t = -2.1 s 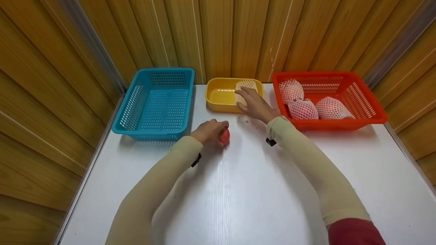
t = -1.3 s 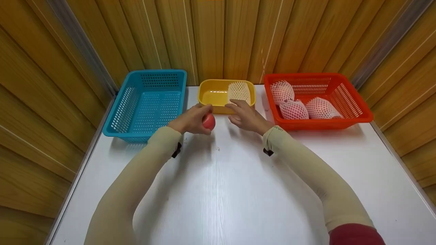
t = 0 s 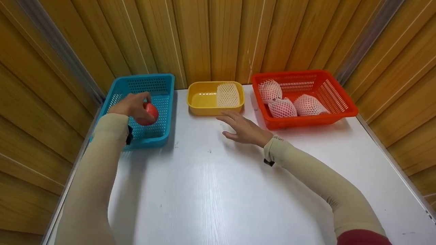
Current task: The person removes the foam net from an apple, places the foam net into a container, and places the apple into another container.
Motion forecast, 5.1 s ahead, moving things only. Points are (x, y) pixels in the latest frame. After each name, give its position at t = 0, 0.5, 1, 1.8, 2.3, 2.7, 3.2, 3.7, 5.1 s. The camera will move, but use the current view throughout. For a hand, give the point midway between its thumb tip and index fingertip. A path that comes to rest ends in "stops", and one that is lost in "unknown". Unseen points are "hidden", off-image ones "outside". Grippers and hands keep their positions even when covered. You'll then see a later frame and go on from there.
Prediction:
red apple: (150, 113) (154, 116) (159, 122) (157, 125) (157, 125) (156, 125) (158, 125) (160, 124) (155, 126)
left hand: (156, 115) (159, 118) (165, 123) (162, 126) (162, 127) (162, 127) (163, 128) (165, 127) (165, 91)
right hand: (223, 128) (226, 129) (227, 131) (191, 129) (169, 127) (166, 129) (166, 129) (166, 129) (197, 105)

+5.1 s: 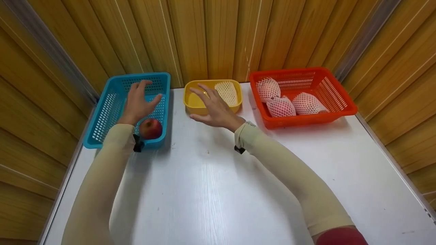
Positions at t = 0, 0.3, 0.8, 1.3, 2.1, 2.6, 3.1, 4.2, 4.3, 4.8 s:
left hand: (160, 91) (172, 88) (190, 91) (203, 96) (235, 104) (250, 107) (267, 109) (269, 115) stops
right hand: (194, 105) (211, 94) (236, 87) (250, 86) (281, 84) (293, 88) (301, 94) (304, 97) stops

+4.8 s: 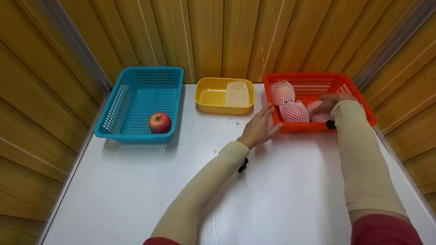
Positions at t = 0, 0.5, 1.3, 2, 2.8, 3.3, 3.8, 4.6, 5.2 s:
red apple: (318, 111) (318, 111) (320, 101) (323, 90) (320, 90) (319, 91) (315, 90) (308, 92) (298, 95)
white foam net sleeve: (319, 112) (318, 111) (320, 103) (321, 92) (318, 92) (317, 92) (313, 92) (306, 93) (296, 96)
left hand: (282, 119) (282, 119) (282, 119) (280, 119) (263, 120) (248, 119) (236, 120) (222, 120) (216, 122)
right hand: (320, 105) (319, 105) (322, 97) (323, 92) (320, 93) (319, 92) (314, 93) (307, 95) (298, 97)

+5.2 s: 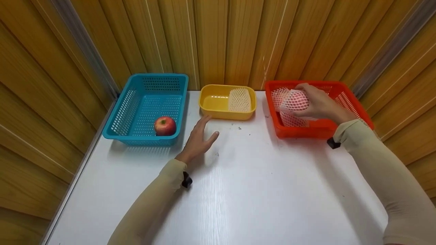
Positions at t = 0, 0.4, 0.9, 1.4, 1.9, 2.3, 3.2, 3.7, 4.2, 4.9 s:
red apple: (297, 101) (291, 103) (280, 104) (266, 107) (252, 112) (245, 115) (231, 125) (225, 131) (223, 135) (221, 136)
white foam net sleeve: (295, 102) (289, 104) (278, 105) (264, 108) (250, 112) (244, 115) (231, 125) (224, 131) (221, 136) (220, 136)
left hand: (219, 126) (217, 127) (214, 128) (212, 129) (210, 130) (209, 130) (208, 131) (206, 134) stops
right hand: (297, 103) (289, 105) (280, 106) (264, 110) (251, 115) (245, 118) (232, 128) (226, 133) (223, 137) (222, 137)

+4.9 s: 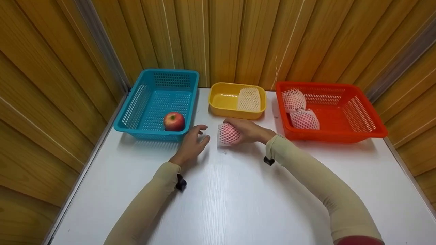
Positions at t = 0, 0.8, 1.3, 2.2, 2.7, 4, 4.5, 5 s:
white foam net sleeve: (228, 135) (227, 133) (229, 132) (235, 130) stops
left hand: (212, 134) (219, 135) (219, 136) (223, 131) (230, 132) stops
right hand: (230, 136) (231, 134) (234, 133) (245, 129) (250, 131) (253, 134) (252, 132) (246, 132)

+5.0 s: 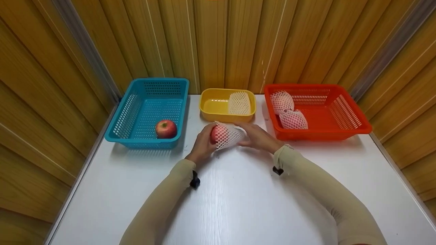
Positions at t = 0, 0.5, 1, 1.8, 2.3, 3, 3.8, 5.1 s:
red apple: (219, 135) (219, 134) (218, 135) (206, 137) (203, 140) stops
white foam net sleeve: (228, 135) (226, 135) (224, 136) (220, 135) (219, 134) (223, 125) (223, 115) (220, 98)
left hand: (222, 136) (221, 136) (221, 138) (212, 138) stops
right hand: (237, 135) (236, 137) (236, 137) (236, 134) (233, 132) (232, 123) (233, 119) (229, 108)

